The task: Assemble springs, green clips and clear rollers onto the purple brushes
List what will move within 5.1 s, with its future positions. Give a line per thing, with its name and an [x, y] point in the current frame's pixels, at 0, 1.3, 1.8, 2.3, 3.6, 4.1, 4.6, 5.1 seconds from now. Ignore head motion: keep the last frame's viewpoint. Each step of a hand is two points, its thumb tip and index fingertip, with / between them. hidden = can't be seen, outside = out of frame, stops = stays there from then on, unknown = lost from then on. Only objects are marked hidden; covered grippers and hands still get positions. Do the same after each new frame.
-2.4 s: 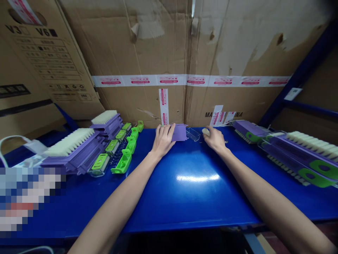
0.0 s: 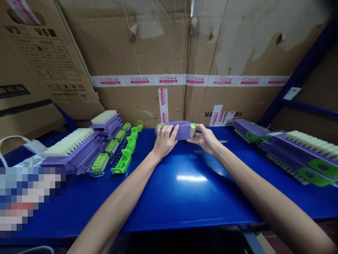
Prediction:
purple brush with white bristles: [174, 131] [174, 131] [168, 127] [168, 128] [181, 133] [180, 132] [183, 131] [187, 130]
white roller in green holder: [192, 130] [191, 133] [183, 123] [184, 124] [198, 129] [197, 131] [199, 121] [197, 113]
clear plastic cap: [192, 135] [192, 135] [192, 135] [191, 132] [200, 130] [199, 132] [200, 120] [197, 110]
left hand: [176, 138]/[179, 125] [176, 138]/[180, 125] [171, 134]/[169, 120] [171, 135]/[171, 120] [183, 142]/[179, 125] [178, 137]/[165, 121] [174, 130]/[172, 134] [183, 140]/[184, 138]
right hand: [195, 125]/[190, 126] [193, 125]/[190, 128] [202, 122]/[200, 119] [194, 131]/[201, 115] [194, 124]/[195, 122] [197, 123]/[188, 125] [199, 120]/[200, 118] [189, 123]/[198, 110]

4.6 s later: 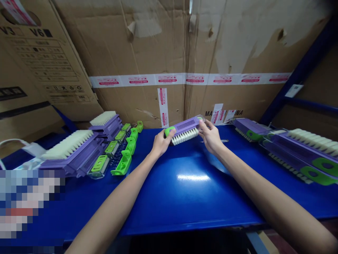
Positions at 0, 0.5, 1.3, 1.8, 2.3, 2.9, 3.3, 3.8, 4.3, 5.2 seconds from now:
purple brush with white bristles: [184, 131] [187, 129] [253, 110] [252, 119] [252, 120] [256, 121] stops
white roller in green holder: [200, 121] [197, 112] hidden hidden hidden hidden hidden hidden hidden hidden
clear plastic cap: [200, 120] [198, 110] hidden hidden hidden hidden hidden hidden hidden hidden
purple brush with white bristles: [106, 122] [106, 122] [106, 122] [106, 122] [106, 122] [106, 122] [106, 122] [106, 122] [135, 127] [180, 134]
left hand: [174, 130]/[173, 134] [184, 140]/[184, 138] [180, 135]/[177, 135] [179, 136]/[176, 135] [179, 136]/[176, 135] [179, 137]/[178, 136] [180, 143]/[178, 140] [126, 112]/[110, 104] unknown
right hand: [200, 120]/[200, 118] [189, 123]/[198, 109] [236, 108]/[256, 98] [236, 110]/[255, 107] [240, 111]/[256, 108] [191, 139]/[190, 132] [192, 142]/[190, 137] [192, 141]/[190, 137] [192, 141]/[190, 136] [193, 142]/[192, 127]

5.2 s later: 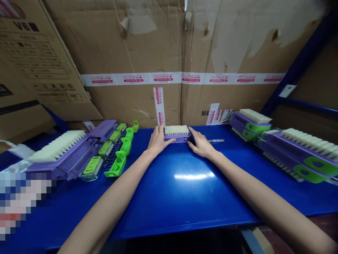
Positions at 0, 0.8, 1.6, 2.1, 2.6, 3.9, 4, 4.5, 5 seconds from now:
green end clip: [116, 167] [116, 167] [116, 167] [123, 161] [169, 142] [190, 137] [190, 136] [190, 131] [187, 133]
left hand: [175, 139]/[166, 122] [172, 135]/[166, 127] [151, 148]/[141, 148] [125, 165]/[125, 164] [172, 143]/[165, 143] [180, 144]/[176, 126] [183, 144]/[181, 124] [185, 139]/[180, 127] [183, 139]/[182, 126]
right hand: [189, 142]/[189, 127] [188, 143]/[186, 128] [188, 142]/[187, 127] [189, 141]/[188, 127] [178, 139]/[177, 128] [190, 127]/[193, 122] [190, 128]/[193, 121] [190, 132]/[193, 122] [187, 133]/[185, 123]

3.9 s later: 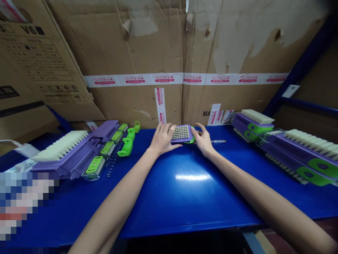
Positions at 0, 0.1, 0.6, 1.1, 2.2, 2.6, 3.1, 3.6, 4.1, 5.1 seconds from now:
purple brush with white bristles: [177, 133] [177, 133] [177, 135] [175, 136] [170, 135] [170, 134] [172, 131] stops
green end clip: [191, 138] [191, 137] [191, 132] [188, 133] [179, 140] [174, 139] [169, 137] [162, 135] stops
clear cap with white roller: [95, 171] [95, 171] [95, 171] [95, 171] [95, 171] [95, 171] [95, 171] [95, 171] [97, 168] [149, 148]
green slotted roller holder: [95, 164] [95, 164] [95, 164] [95, 164] [95, 164] [95, 164] [95, 164] [95, 164] [96, 163] [148, 145]
left hand: [181, 145]/[177, 126] [184, 145]/[182, 125] [186, 139]/[181, 128] [184, 140]/[183, 126] [174, 141]/[169, 123] [172, 130]/[166, 126] [168, 135]/[176, 130] [160, 143]/[162, 138] [99, 169]/[92, 172] unknown
right hand: [191, 128]/[194, 123] [191, 129]/[194, 122] [191, 133]/[194, 122] [188, 133]/[186, 124] [186, 137]/[183, 128] [184, 139]/[181, 130] [185, 142]/[183, 132] [185, 144]/[181, 136] stops

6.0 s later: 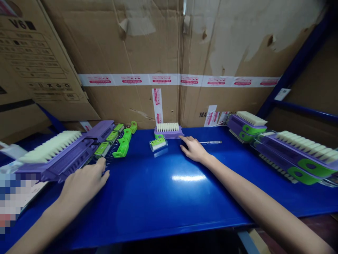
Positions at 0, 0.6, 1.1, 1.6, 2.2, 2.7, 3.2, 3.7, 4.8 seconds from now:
clear cap with white roller: [159, 146] [159, 146] [162, 144] [152, 143] [152, 141] [149, 141] [146, 142] stops
green slotted roller holder: [158, 143] [158, 143] [162, 141] [150, 136] [150, 137] [158, 131] [172, 139] stops
metal coil spring: [106, 169] [124, 123] hidden hidden hidden hidden [189, 126] [193, 132] [189, 137]
left hand: [107, 168]/[101, 172] [117, 142]/[107, 150] [164, 142]/[162, 141] [158, 137]/[156, 134] [158, 139]/[155, 137] [162, 129]/[162, 130] [173, 132]/[171, 135] [173, 137]/[171, 131] [174, 138]/[174, 131]
right hand: [181, 146]/[178, 137] [181, 144]/[178, 132] [186, 137]/[184, 129] [183, 138]/[182, 130] [179, 140]/[177, 136] [179, 138]/[180, 137] [185, 125]/[180, 132] [181, 131]/[181, 133] [176, 140]/[178, 136]

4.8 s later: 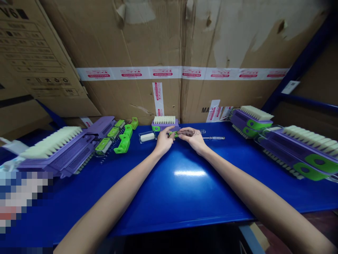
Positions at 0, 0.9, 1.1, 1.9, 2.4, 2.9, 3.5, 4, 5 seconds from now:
left hand: [176, 134]/[176, 127] [178, 134]/[176, 128] [177, 135]/[177, 128] [179, 140]/[178, 128] [177, 134]/[178, 129] [178, 137]/[178, 130] [179, 137]/[180, 130] [180, 139]/[181, 130] [181, 143]/[181, 131]

